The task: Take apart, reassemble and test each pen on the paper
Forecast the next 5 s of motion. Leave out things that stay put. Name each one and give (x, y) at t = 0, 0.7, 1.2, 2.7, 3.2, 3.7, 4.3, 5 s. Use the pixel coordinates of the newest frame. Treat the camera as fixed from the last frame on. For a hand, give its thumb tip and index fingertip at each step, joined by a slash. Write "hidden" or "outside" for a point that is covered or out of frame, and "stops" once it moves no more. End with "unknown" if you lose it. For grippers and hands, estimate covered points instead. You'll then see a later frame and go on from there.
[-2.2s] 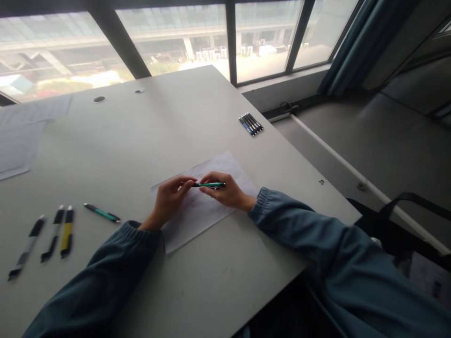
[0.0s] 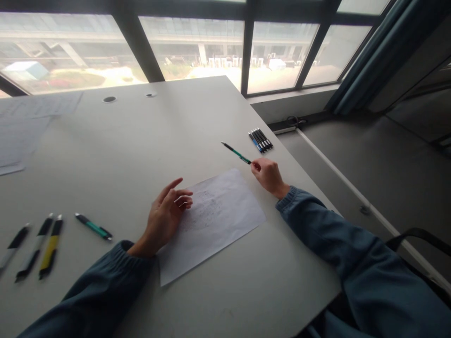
green pen with black grip: (238, 154) (253, 144) (253, 144) (250, 146) stops
green pen with black grip: (94, 227) (94, 227) (94, 227) (94, 227) (94, 227) (94, 227) (94, 227) (106, 228)
left hand: (177, 189)/(182, 180) (182, 195)/(187, 194) (182, 197)/(188, 197) (183, 216)/(187, 204) (184, 216)/(186, 204) (180, 214)/(182, 202) (85, 211)/(78, 213) (101, 209)/(88, 201)
right hand: (252, 164)/(252, 168) (261, 155)/(262, 158) (262, 154)/(265, 159) (222, 173)/(220, 176) stops

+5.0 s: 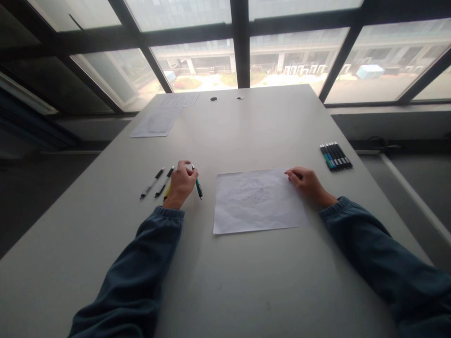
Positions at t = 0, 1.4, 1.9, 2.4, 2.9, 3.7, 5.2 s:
green pen with black grip: (197, 184) (261, 181) stops
left hand: (196, 171)/(191, 163) (242, 184)/(242, 181) (242, 184)/(241, 182) (241, 185)/(241, 183) (241, 185)/(241, 183) (240, 185)/(240, 185) (239, 187)/(239, 188)
right hand: (288, 173)/(285, 176) (280, 182)/(280, 182) (280, 181)/(280, 181) (280, 181)/(280, 181) (281, 181)/(280, 182) stops

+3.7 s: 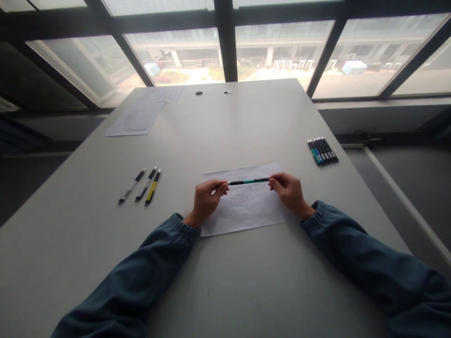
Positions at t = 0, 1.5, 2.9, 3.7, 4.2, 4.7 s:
left hand: (227, 185)/(228, 184) (227, 186)/(227, 188) (226, 186)/(226, 192) stops

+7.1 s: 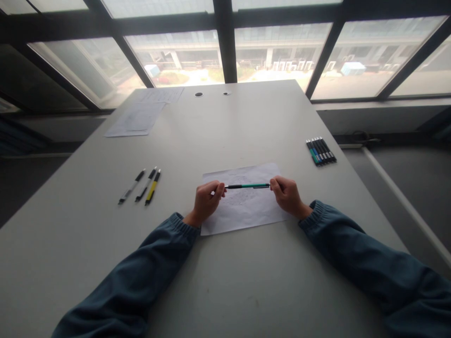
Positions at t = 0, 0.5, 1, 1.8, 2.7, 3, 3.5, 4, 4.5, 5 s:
left hand: (224, 184)/(224, 197) (224, 184)/(224, 197) (224, 184)/(224, 197) (226, 188)/(226, 199) (230, 188)/(230, 186) (231, 188)/(230, 186) (231, 192)/(231, 190) (229, 191)/(228, 198) (233, 195)/(229, 182) (230, 192)/(228, 192)
right hand: (271, 180)/(273, 192) (271, 180)/(274, 193) (271, 180)/(275, 193) (272, 180)/(277, 194) (264, 185)/(263, 187) (263, 187)/(263, 187) (265, 185)/(266, 193) (262, 187)/(263, 188) stops

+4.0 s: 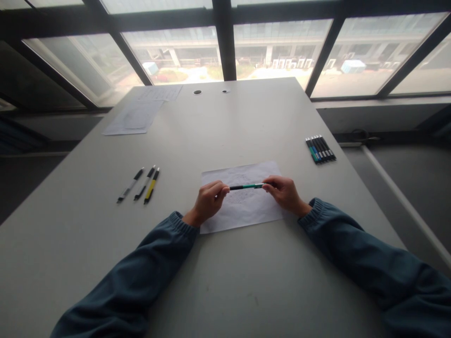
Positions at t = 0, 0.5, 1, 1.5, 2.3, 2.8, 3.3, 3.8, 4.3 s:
left hand: (228, 189)/(227, 196) (232, 193)/(228, 181) (229, 190)/(227, 190) (228, 190)/(231, 187) (223, 188)/(227, 177) (229, 190)/(231, 184) (228, 191)/(233, 185) (226, 189)/(232, 184) (234, 191)/(237, 187)

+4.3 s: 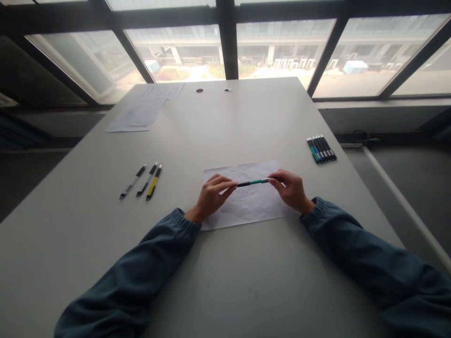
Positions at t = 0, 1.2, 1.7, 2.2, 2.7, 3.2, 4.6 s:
green pen with black grip: (254, 182) (262, 169) (251, 177) (251, 176) stops
thin ink refill: hidden (248, 193) (248, 197) (248, 197) (249, 196) (258, 193) (259, 194)
left hand: (235, 188)/(239, 184) (238, 193)/(239, 194) (238, 196)/(239, 197) (238, 196)/(239, 198) (239, 196)/(239, 198) (239, 197)/(242, 195) (238, 194)/(239, 191)
right hand: (269, 180)/(268, 180) (274, 168)/(273, 168) (261, 176)/(261, 176) (263, 178)/(261, 175) (258, 194)/(261, 197) (265, 193)/(266, 195) (266, 186)/(267, 191)

